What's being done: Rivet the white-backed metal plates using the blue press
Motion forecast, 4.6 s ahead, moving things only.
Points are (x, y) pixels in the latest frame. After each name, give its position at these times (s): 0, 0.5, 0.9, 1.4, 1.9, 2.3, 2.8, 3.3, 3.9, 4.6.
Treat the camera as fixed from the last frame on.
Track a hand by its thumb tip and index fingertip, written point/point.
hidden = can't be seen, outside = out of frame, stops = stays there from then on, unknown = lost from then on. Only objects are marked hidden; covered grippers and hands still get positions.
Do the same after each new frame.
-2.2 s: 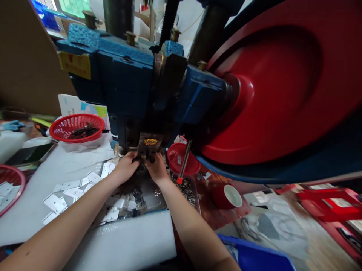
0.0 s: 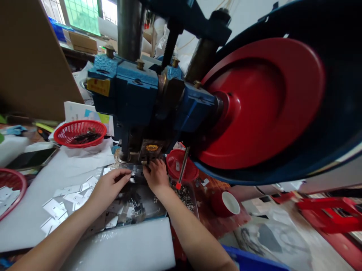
small white-backed metal plate: (132, 178) (136, 169) (140, 167) (140, 167) (141, 167) (140, 167) hidden hidden (143, 171) (143, 171)
left hand: (129, 174)/(131, 172) (133, 165)/(134, 165) (137, 164)/(139, 163) (136, 164)/(138, 162) (136, 164)/(138, 162) (137, 164)/(140, 162) (138, 165)/(142, 163) (138, 164)/(141, 163) (117, 171)/(117, 167) (97, 193)/(99, 188)
right hand: (145, 166)/(144, 166) (141, 174)/(140, 168) (144, 172)/(142, 167) (142, 175)/(141, 169) (144, 174)/(142, 169) (142, 172)/(142, 169) (143, 172)/(142, 169) (143, 171)/(142, 170) (184, 183)/(173, 178) (184, 182)/(169, 175)

